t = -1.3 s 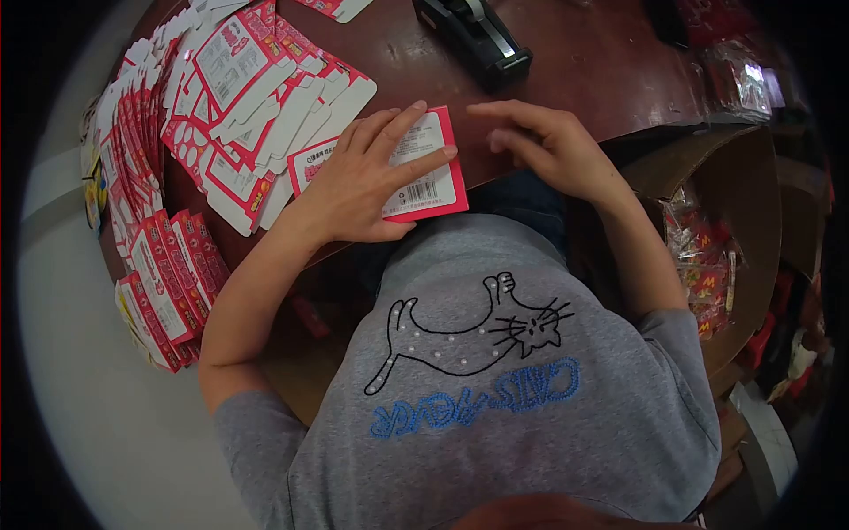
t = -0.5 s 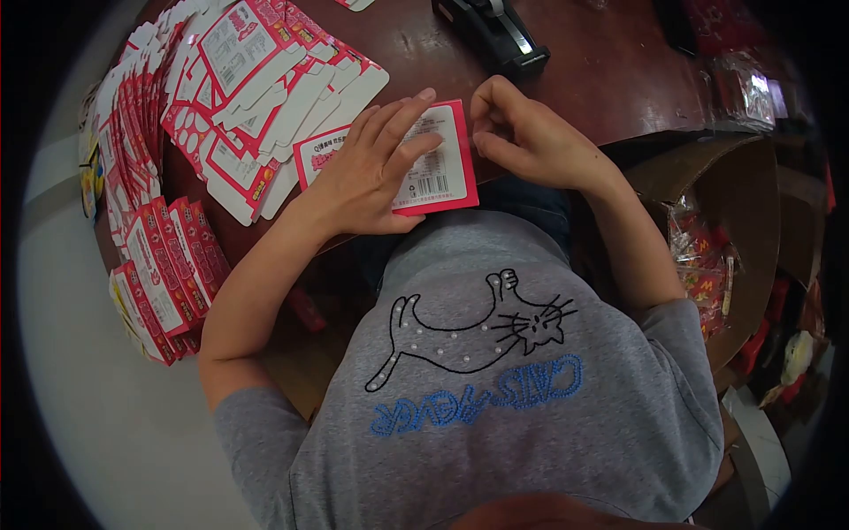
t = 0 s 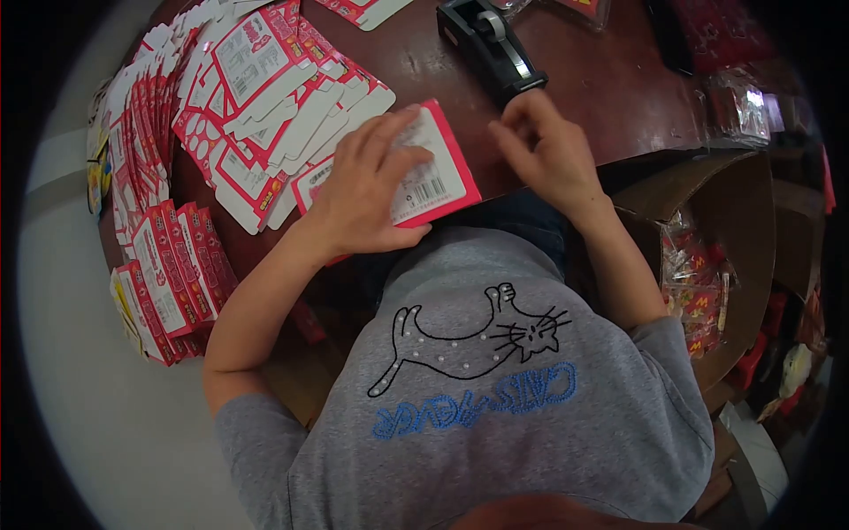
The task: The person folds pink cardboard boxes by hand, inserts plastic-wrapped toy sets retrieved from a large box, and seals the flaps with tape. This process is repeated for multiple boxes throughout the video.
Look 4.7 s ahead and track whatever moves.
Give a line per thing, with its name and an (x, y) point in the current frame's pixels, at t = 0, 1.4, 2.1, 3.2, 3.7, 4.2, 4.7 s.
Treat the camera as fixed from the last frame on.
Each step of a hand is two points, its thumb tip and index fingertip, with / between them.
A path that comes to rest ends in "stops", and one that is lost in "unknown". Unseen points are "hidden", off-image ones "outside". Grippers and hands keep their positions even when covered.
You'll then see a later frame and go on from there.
pink cardboard box: (389, 172) (381, 168) (143, 289) (145, 281) stops
pink cardboard box: (252, 57) (252, 57) (258, 52) (405, 181) (397, 207) (387, 218) (387, 209)
left hand: (415, 219)/(426, 153) (425, 217)/(455, 169) (186, 198)/(145, 188) (386, 204)/(402, 189) (348, 182)/(324, 135) (324, 159)/(323, 150) (339, 173)/(331, 156)
right hand: (491, 146)/(504, 127) (482, 168)/(488, 145) (289, 51)/(314, 29) (422, 129)/(429, 85) (425, 135)/(413, 111) (391, 128)/(385, 117) (410, 131)/(411, 124)

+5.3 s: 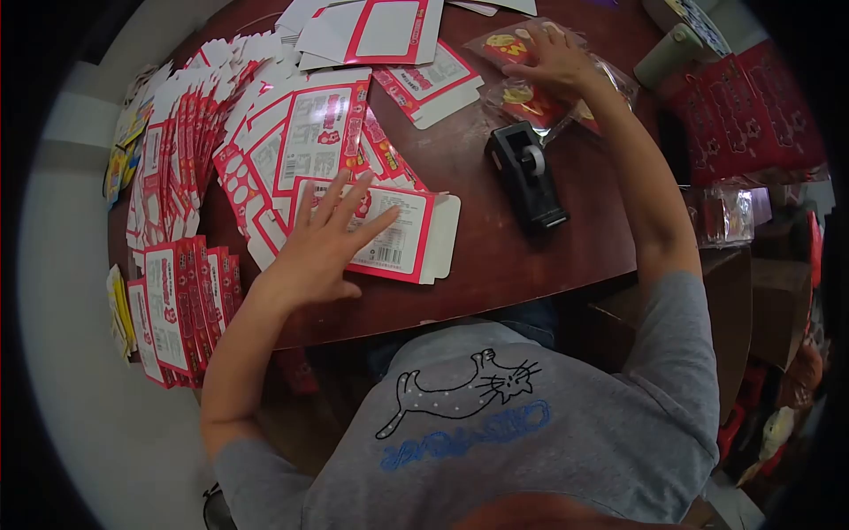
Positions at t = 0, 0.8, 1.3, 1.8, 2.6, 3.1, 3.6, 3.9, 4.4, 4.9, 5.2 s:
pink cardboard box: (367, 228) (343, 299) (378, 301) (435, 337) (444, 342) (396, 278) (438, 294) (428, 285) (424, 281) (383, 259) (411, 256)
plastic-wrapped toy food set: (524, 46) (437, 182) hidden hidden hidden hidden hidden hidden hidden hidden hidden
left hand: (352, 279)/(389, 202) (390, 317)/(306, 248) (424, 303)/(311, 250) (397, 285)/(384, 251) (417, 293)/(409, 276) (435, 264)/(387, 204) (453, 319)/(492, 264) (429, 322)/(477, 280) (433, 321)/(469, 271) (362, 314)/(412, 261) (419, 301)/(468, 245)
right hand: (523, 70)/(525, 26) (556, 188)/(558, 138) (447, 288)/(451, 212) (481, 282)/(467, 252) (490, 282)/(481, 270) (553, 208)/(549, 205) (560, 244)/(559, 240) (511, 281)/(501, 259) (508, 272)/(532, 243) (527, 179)/(528, 166) (545, 191)/(541, 188)

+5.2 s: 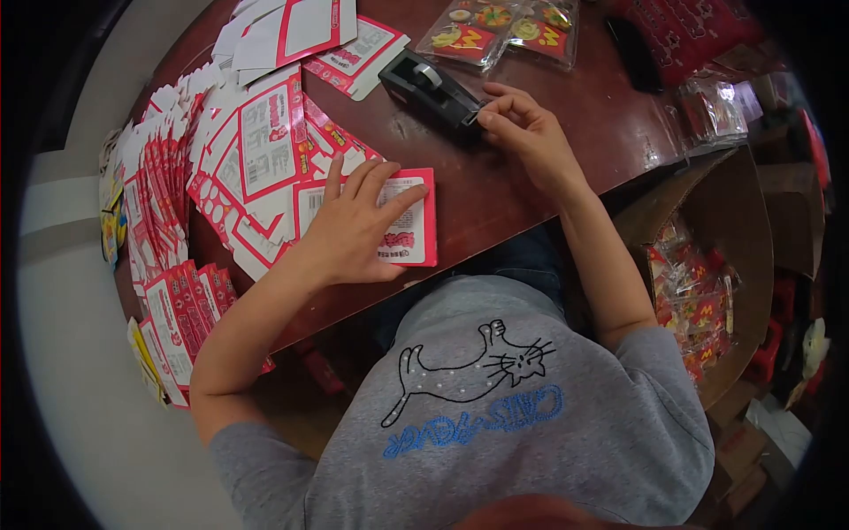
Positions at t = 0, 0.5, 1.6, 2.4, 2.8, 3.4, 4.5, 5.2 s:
pink cardboard box: (365, 219) (375, 221) (157, 355) stops
pink cardboard box: hidden hidden (245, 162) (320, 251) (379, 224) (391, 277) (382, 270) (350, 207)
plastic-wrapped toy food set: (467, 33) (467, 33) (467, 33) (467, 33) (467, 33) (467, 33) (467, 33) outside
left hand: (391, 263)/(422, 193) (416, 263)/(430, 196) (141, 326)/(120, 321) (271, 236)/(292, 200) (349, 221)/(322, 202) (339, 252)/(317, 215) (310, 245)/(306, 238) (369, 265)/(310, 173)
right hand: (484, 116)/(482, 115) (466, 189)/(451, 173) (286, 207)/(267, 157) (377, 216)/(388, 147) (402, 217)/(410, 177) (402, 211)/(394, 184) (421, 171)/(393, 138) outside

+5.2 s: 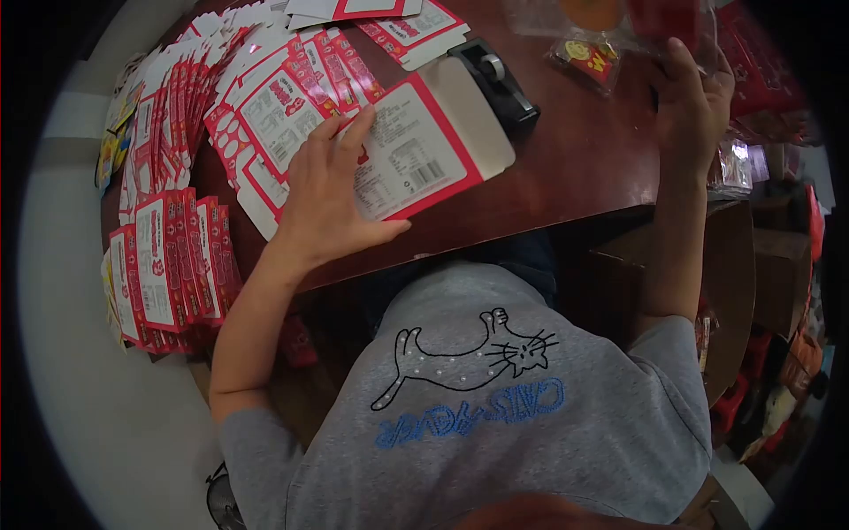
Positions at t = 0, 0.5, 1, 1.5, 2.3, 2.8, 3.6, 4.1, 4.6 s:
pink cardboard box: (398, 156) (376, 184) (368, 190) (390, 191) (422, 175) (406, 183) (405, 239) (416, 243) (411, 245)
plastic-wrapped toy food set: (617, 16) (503, 65) (541, 86) (792, 211) (741, 162) hidden hidden hidden hidden
plastic-wrapped toy food set: (586, 61) (586, 61) (586, 61) (586, 61) (591, 46) (577, 85) hidden hidden hidden
left hand: (397, 221)/(372, 110) (399, 244)/(336, 155) (384, 253)/(326, 169) (394, 244)/(364, 161) (423, 230)/(396, 142) (422, 246)/(369, 155) (410, 234)/(334, 166) (360, 200)/(351, 176) (369, 191)/(365, 180)
right hand: (652, 36)/(666, 20) (598, 107)/(622, 56) (630, 111)/(646, 73) (796, 253)/(807, 259) (580, 77)/(589, 47) (663, 94)/(653, 65) (469, 180)/(455, 149) (453, 193)/(438, 171) (426, 177)/(424, 168)

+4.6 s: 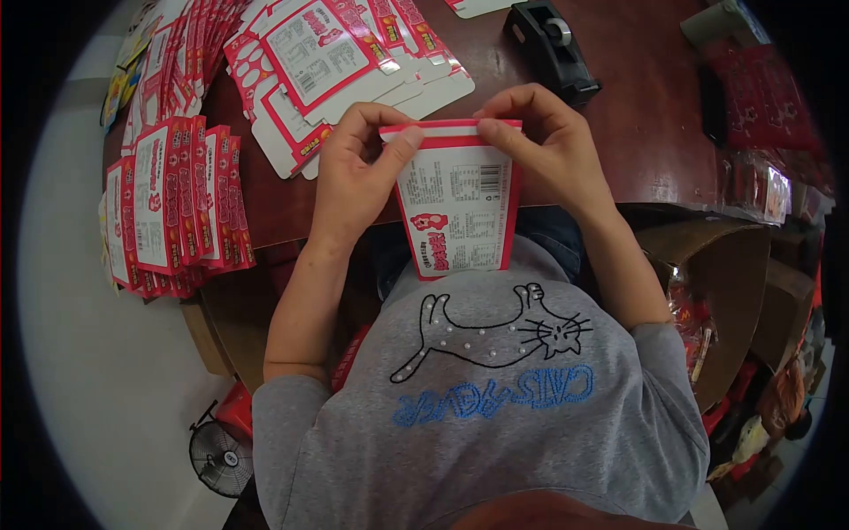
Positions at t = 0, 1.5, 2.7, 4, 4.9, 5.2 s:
pink cardboard box: (455, 199) (452, 163) (433, 135) (145, 175) hidden hidden
small bunch of wrapped toy sets: hidden hidden hidden hidden (615, 291) (626, 278)
left hand: (415, 131)/(411, 119) (469, 217)/(514, 151) (410, 200)/(480, 159) (185, 128)/(147, 108) (425, 131)/(427, 88) (419, 150)/(412, 112)
right hand: (485, 126)/(481, 116) (565, 154)/(557, 133) (600, 108)/(592, 106) (581, 161)/(591, 140) (621, 281)/(619, 265) (617, 280)/(613, 260)

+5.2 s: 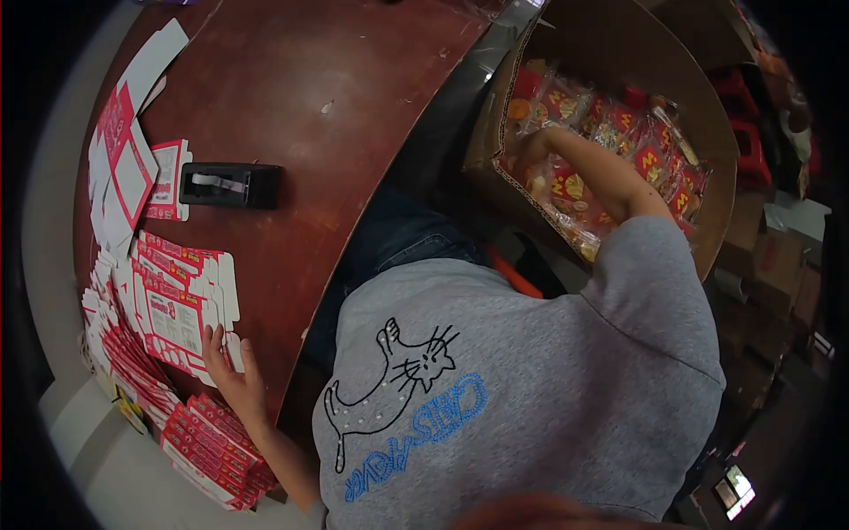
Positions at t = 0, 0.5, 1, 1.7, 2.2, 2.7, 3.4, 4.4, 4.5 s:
small bunch of wrapped toy sets: (533, 166) (641, 77) (228, 46) (269, 26) stops
large bunch of wrapped toy sets: hidden hidden hidden (645, 174) (645, 174) (630, 183) (620, 174) (678, 105) (686, 100)
left hand: (241, 341)/(219, 326) (196, 350)/(174, 338) (206, 320)/(173, 328) (168, 321)/(175, 336) (127, 278)/(101, 298) (666, 97)/(616, 61) (661, 106)/(639, 120) (725, 96)/(693, 64) (731, 83)/(683, 33)
right hand: (519, 184)/(506, 166) (681, 79)/(658, 45) (229, 1)/outside (715, 191)/(706, 198) (688, 153)/(704, 147) (703, 199)/(684, 200) (676, 184)/(659, 181) (682, 146)/(662, 142) (680, 167)/(662, 163)

